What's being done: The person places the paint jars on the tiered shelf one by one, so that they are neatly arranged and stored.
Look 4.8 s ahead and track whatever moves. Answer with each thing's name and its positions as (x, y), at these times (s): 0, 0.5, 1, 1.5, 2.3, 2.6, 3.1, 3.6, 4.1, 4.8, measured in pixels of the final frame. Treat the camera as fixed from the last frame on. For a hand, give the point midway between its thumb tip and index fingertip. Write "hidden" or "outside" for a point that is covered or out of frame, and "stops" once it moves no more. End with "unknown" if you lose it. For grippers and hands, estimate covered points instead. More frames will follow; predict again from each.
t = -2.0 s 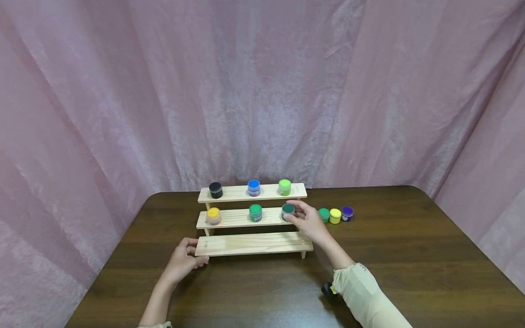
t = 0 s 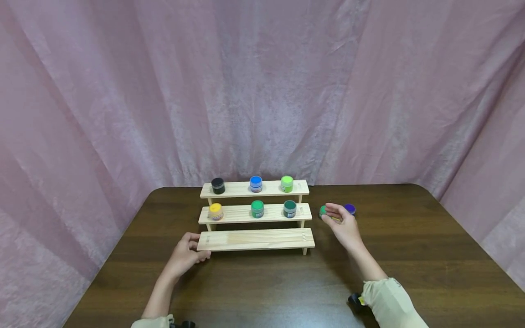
purple paint jar: (350, 210) (350, 210) (350, 210) (350, 210) (350, 211) (350, 212) (350, 211) (356, 209) (359, 208) (359, 203)
right hand: (321, 209) (336, 206) (345, 205) (352, 206) (347, 208) (346, 208) (346, 208) (352, 207) (354, 204) (354, 200)

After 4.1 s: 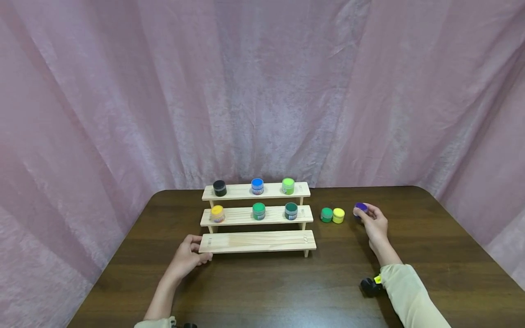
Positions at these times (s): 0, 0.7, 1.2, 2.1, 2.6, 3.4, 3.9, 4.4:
purple paint jar: (360, 210) (360, 205) (359, 202) (352, 202) (349, 203) (341, 205) (333, 206) (327, 209)
right hand: (355, 206) (355, 202) (353, 199) (346, 198) (344, 200) (336, 202) (329, 204) (321, 206)

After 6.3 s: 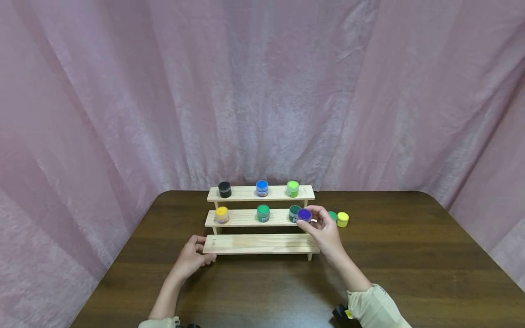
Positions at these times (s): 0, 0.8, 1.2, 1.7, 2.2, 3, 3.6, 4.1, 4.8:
purple paint jar: (304, 217) (287, 220) (275, 226) (267, 228) (257, 229) (244, 232) (233, 234) (224, 238) (221, 240)
right hand: (299, 216) (283, 220) (271, 225) (262, 227) (252, 228) (239, 230) (229, 231) (221, 236) (217, 236)

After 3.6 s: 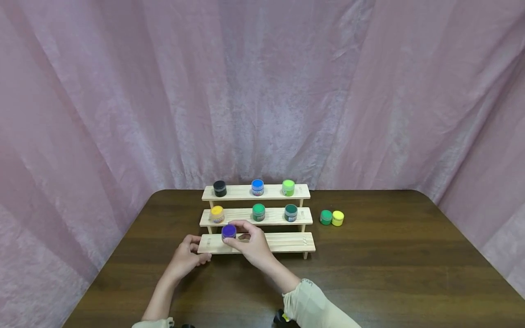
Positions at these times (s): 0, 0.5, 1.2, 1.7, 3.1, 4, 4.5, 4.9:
purple paint jar: (229, 233) (219, 238) (216, 240) stops
right hand: (225, 230) (216, 236) (213, 236) (213, 238) (226, 233) (255, 227) (272, 221) (290, 216)

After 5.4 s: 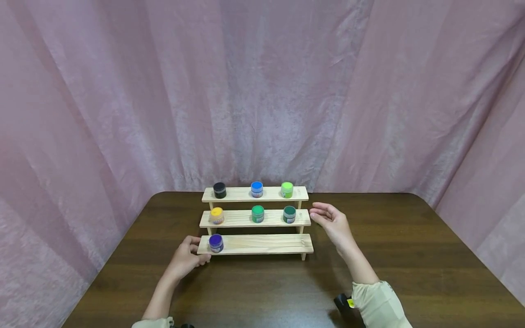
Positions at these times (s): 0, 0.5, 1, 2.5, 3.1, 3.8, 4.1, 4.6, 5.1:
bright yellow paint jar: hidden hidden hidden (335, 219) (336, 219) (338, 215) (336, 213) (335, 205) (331, 202)
right hand: (309, 209) (317, 209) (323, 208) (334, 216) (334, 217) (336, 212) (335, 210) (332, 202) (328, 198)

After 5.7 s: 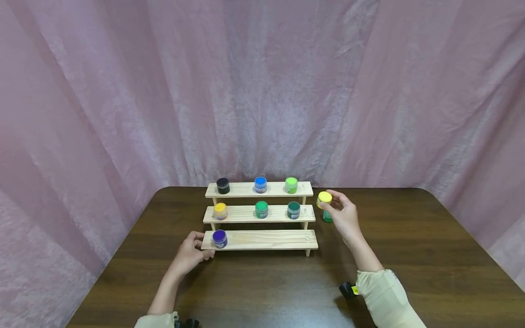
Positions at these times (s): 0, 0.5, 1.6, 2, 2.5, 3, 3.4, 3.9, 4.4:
bright yellow paint jar: (324, 200) (313, 202) (289, 205) (281, 208) (268, 217) (263, 225) (262, 232) (261, 236) (261, 236)
right hand: (321, 196) (309, 197) (285, 202) (277, 205) (264, 213) (260, 221) (258, 229) (258, 233) (259, 234)

